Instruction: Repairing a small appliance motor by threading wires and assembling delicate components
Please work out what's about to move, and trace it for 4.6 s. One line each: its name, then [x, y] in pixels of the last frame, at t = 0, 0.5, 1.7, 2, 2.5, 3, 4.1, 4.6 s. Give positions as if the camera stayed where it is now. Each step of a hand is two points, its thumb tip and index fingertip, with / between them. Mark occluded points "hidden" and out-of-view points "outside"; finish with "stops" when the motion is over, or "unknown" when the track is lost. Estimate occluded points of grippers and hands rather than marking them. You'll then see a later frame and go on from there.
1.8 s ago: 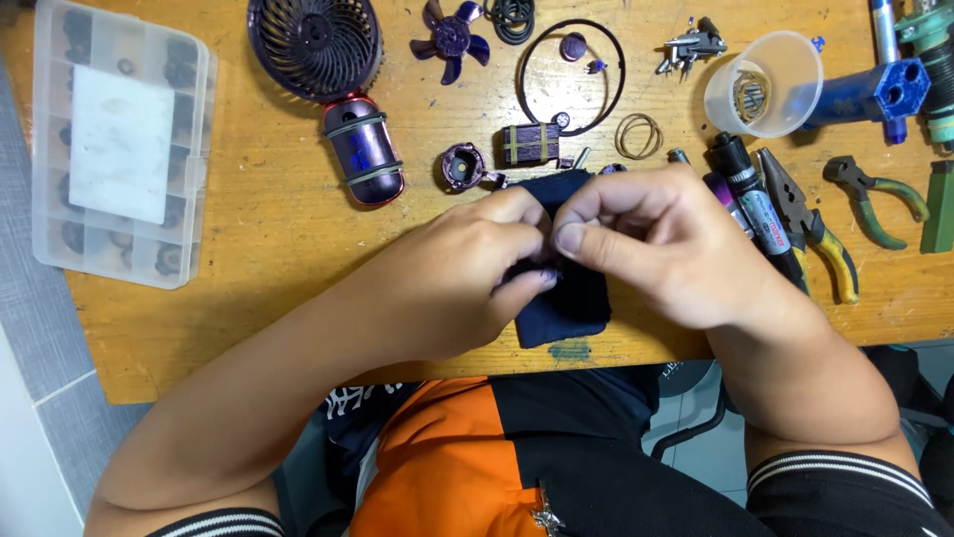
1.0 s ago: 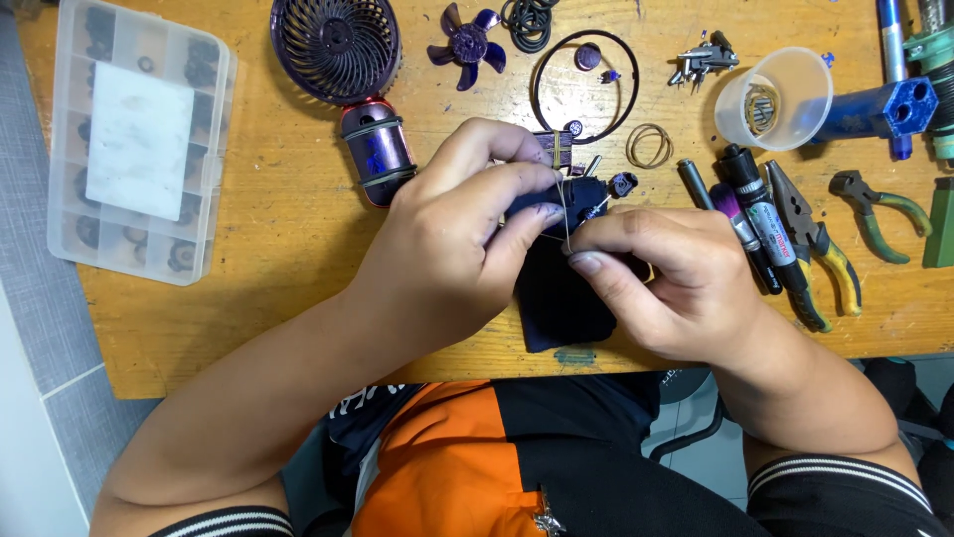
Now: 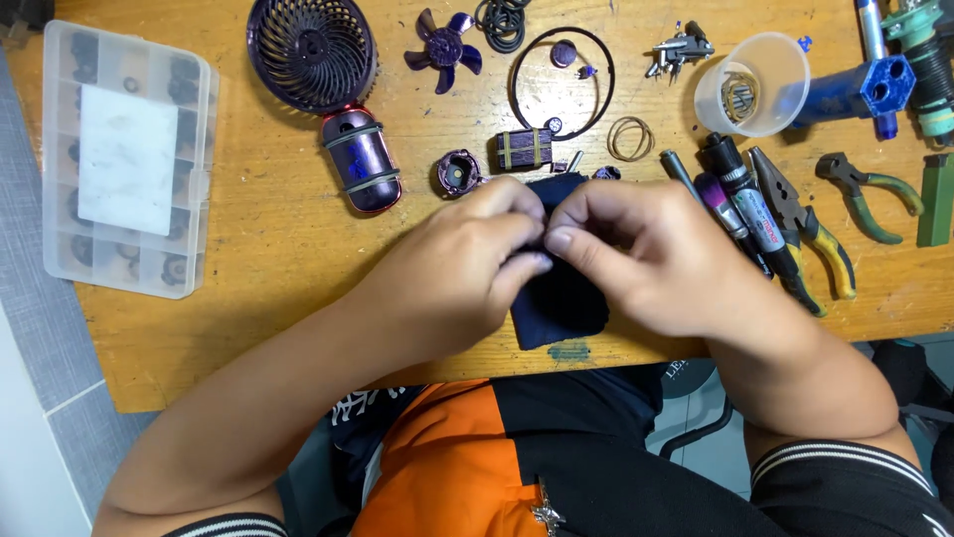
purple plastic housing with round neck: [532, 246] [520, 194] [522, 218] [517, 204] [550, 284] [525, 231] [548, 278] [525, 225]
tan rubber band: [545, 208] [539, 198] [546, 204] [547, 206] [586, 281] [540, 252] [578, 266] hidden
left hand: [545, 259]/[538, 249] [521, 196]/[525, 172] [524, 229]/[524, 213] [534, 210]/[540, 187] [566, 306]/[586, 288] [523, 239]/[514, 226] [556, 296]/[578, 268] [520, 229]/[515, 226]
right hand: [552, 239]/[554, 249] [548, 231]/[555, 224] [556, 252]/[551, 258] [568, 247]/[587, 251] [618, 245]/[631, 202] [584, 259]/[587, 199] [626, 233]/[625, 168] [590, 276]/[603, 238]

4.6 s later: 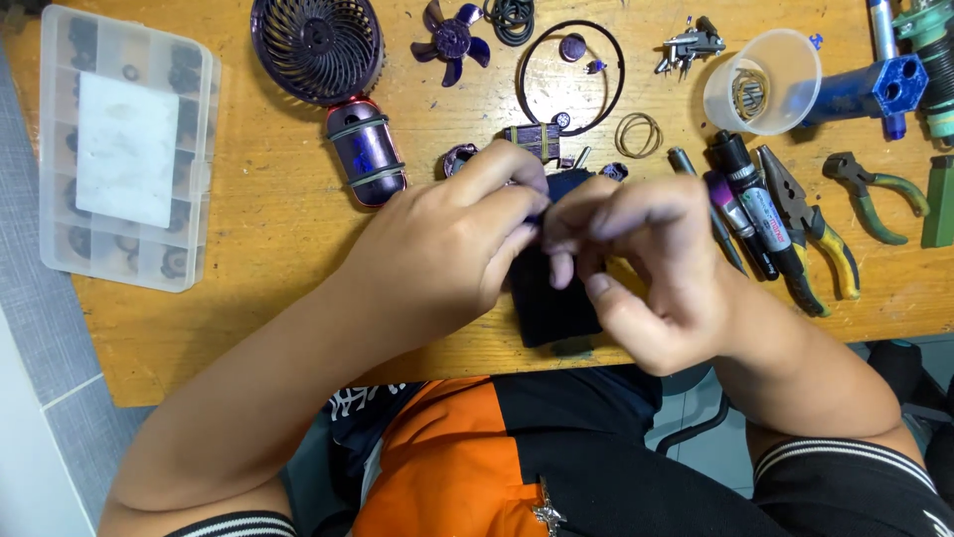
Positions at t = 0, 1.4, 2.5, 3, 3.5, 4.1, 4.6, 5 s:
purple plastic housing with round neck: [532, 221] [556, 268] [541, 205] [546, 225] [540, 239] [535, 187] [556, 223] [556, 251]
tan rubber band: hidden [591, 267] [567, 204] [556, 229] [554, 243] [556, 186] [564, 222] [567, 245]
left hand: [528, 225]/[522, 221] [568, 284]/[585, 273] [551, 220]/[562, 195] [542, 251]/[562, 218] [549, 249]/[541, 239] [532, 188]/[541, 169] [561, 251]/[578, 217] [556, 273]/[577, 239]
right hand: [598, 273]/[614, 234] [633, 236]/[629, 162] [596, 244]/[616, 238] [610, 238]/[622, 181] [597, 217]/[628, 175] [566, 243]/[627, 272] [592, 264]/[633, 231] [606, 243]/[639, 200]

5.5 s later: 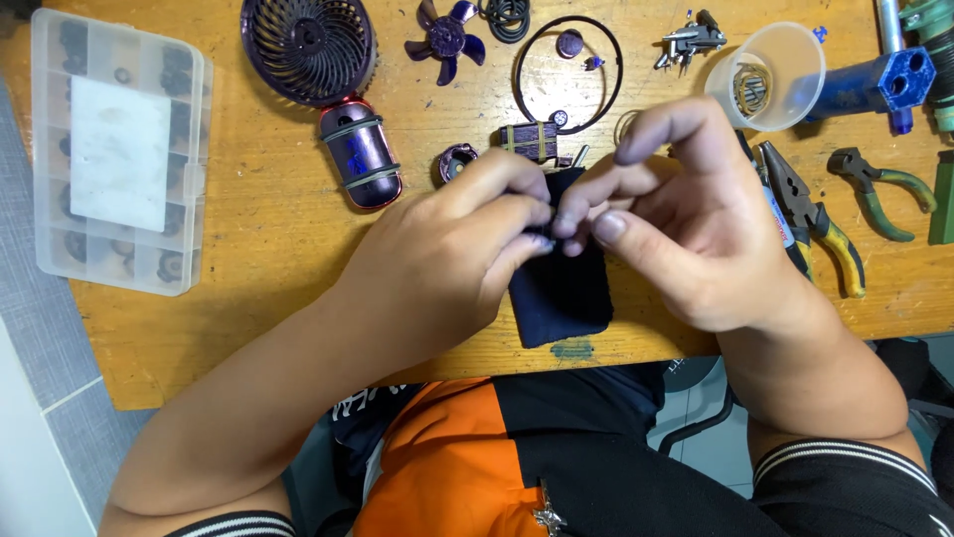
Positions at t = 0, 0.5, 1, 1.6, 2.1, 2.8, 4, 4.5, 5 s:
purple plastic housing with round neck: [538, 231] [534, 193] [535, 190] [561, 280] [542, 219] [538, 204] [550, 256] [526, 221] [505, 274]
tan rubber band: [553, 219] [544, 189] [550, 188] [583, 280] [560, 220] [565, 213] [569, 254] [604, 235] [622, 222]
left hand: [539, 238]/[533, 226] [511, 183]/[524, 182] [540, 207]/[549, 185] [566, 295]/[588, 276] [548, 240]/[567, 211] [551, 224]/[569, 199] [543, 256]/[568, 231] [541, 216]/[549, 199] [529, 214]/[546, 192]
right hand: [602, 223]/[626, 165] [596, 244]/[628, 258] [581, 259]/[610, 227] [611, 244]/[633, 192] [592, 240]/[608, 239] [575, 286]/[578, 283] [609, 271]/[637, 257] [734, 297]/[772, 231] [831, 195]/[770, 124]

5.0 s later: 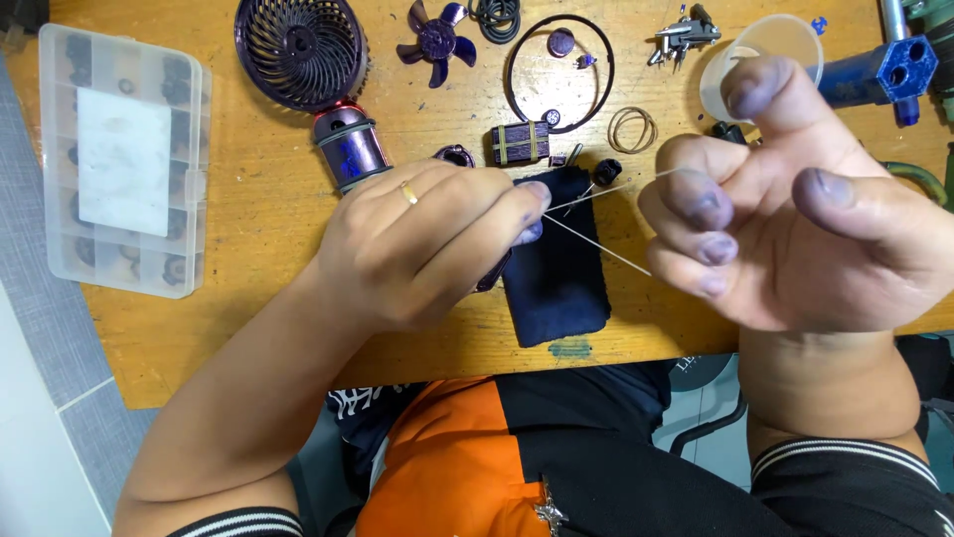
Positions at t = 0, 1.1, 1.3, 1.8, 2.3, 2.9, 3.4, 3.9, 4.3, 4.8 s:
purple plastic housing with round neck: [490, 276] hidden hidden [507, 236] [544, 203] [541, 222] [538, 217] [533, 193] [524, 191] [531, 208]
tan rubber band: [604, 224] [573, 218] [570, 221] [597, 220] [579, 219] [572, 225] [588, 232] [565, 216] [563, 204] [569, 224]
left hand: [513, 216]/[530, 195] [538, 214]/[528, 192] [537, 197]/[528, 198] [549, 234]/[563, 202] [543, 224]/[541, 183] [534, 242]/[529, 181] [546, 240]/[559, 202] [539, 220]/[540, 182] [537, 209]/[542, 172] [534, 228]/[545, 190]
right hand: [811, 195]/[749, 124] [871, 206]/[712, 52] [853, 206]/[702, 55] [771, 277]/[714, 72] [728, 289]/[673, 88] [750, 222]/[637, 86] [709, 262]/[659, 118] [706, 283]/[692, 167] [612, 250]/[641, 217] [661, 242]/[706, 210]

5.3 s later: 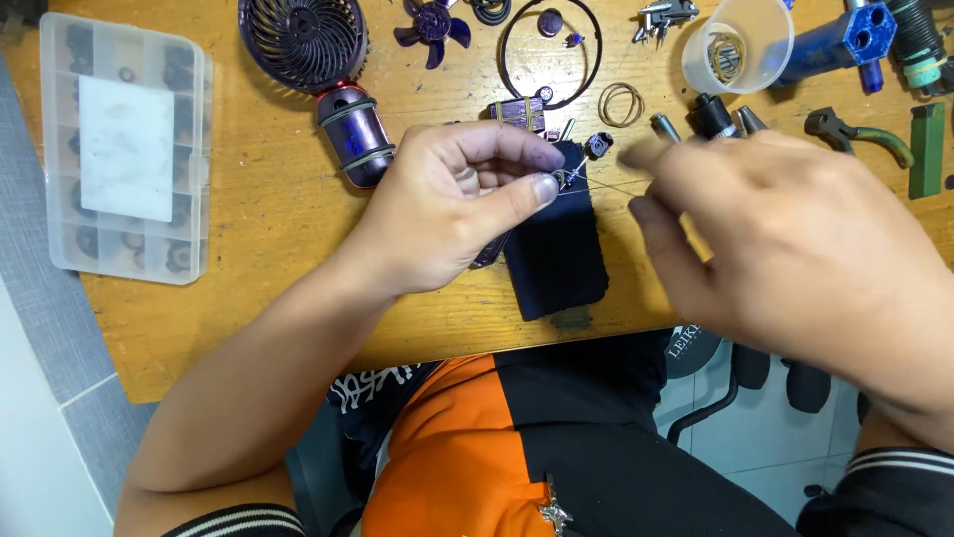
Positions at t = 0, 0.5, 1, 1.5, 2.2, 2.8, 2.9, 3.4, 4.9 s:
purple plastic housing with round neck: [546, 178] [543, 175] [545, 181] [544, 182] [525, 187] [510, 194] [512, 194] [507, 197] [550, 182]
tan rubber band: [599, 186] [572, 177] [575, 175] [567, 167] [551, 170] [537, 152] [541, 145] hidden [580, 200]
left hand: [554, 188]/[563, 161] [550, 184]/[557, 160] [548, 189]/[556, 171] [551, 193]/[565, 171] [536, 174]/[552, 145] [526, 154]/[541, 117] [527, 152]/[543, 113] [528, 146]/[532, 109] [553, 198]/[565, 165]
right hand: [647, 199]/[659, 177] [581, 246]/[594, 213] [553, 263]/[574, 219] [543, 255]/[567, 217] [524, 290]/[551, 202] [549, 183]/[546, 164] [553, 171]/[550, 157] [538, 183]/[533, 159] [693, 233]/[712, 189]

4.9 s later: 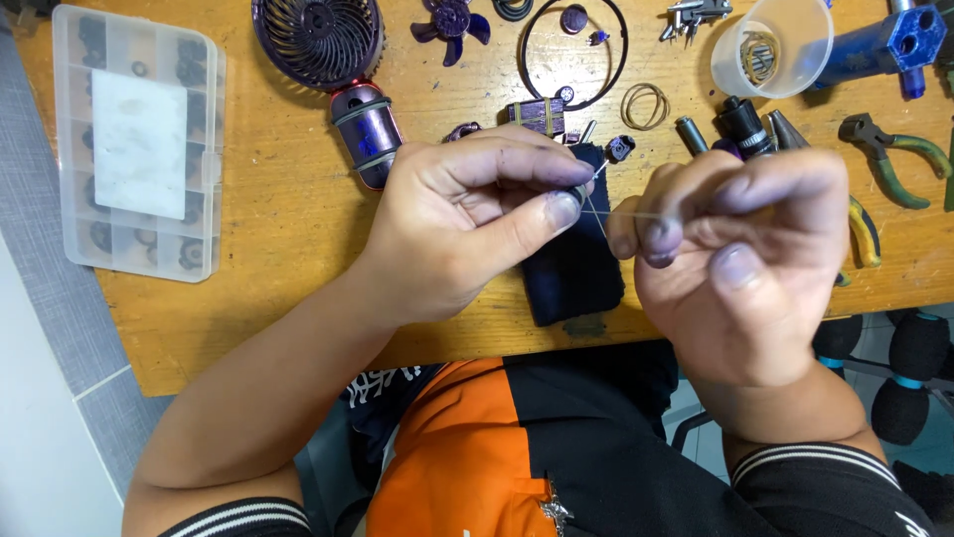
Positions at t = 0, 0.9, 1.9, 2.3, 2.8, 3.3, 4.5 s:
purple plastic housing with round neck: [568, 191] [568, 193] [566, 199] [569, 227] [564, 210] [563, 190] [543, 182]
tan rubber band: [599, 213] [590, 203] [579, 202] [580, 229] [576, 210] [587, 190] hidden
left hand: [570, 208]/[584, 174] [579, 222]/[563, 160] [568, 215]/[577, 191] [567, 255]/[580, 213] [572, 238]/[572, 193] [579, 214]/[568, 176] [574, 204]/[576, 171]
right hand: [717, 253]/[741, 207] [594, 236]/[729, 105] [612, 263]/[787, 78] [616, 276]/[742, 88] [620, 235]/[725, 79] [636, 189]/[678, 130] [571, 183]/[565, 147]

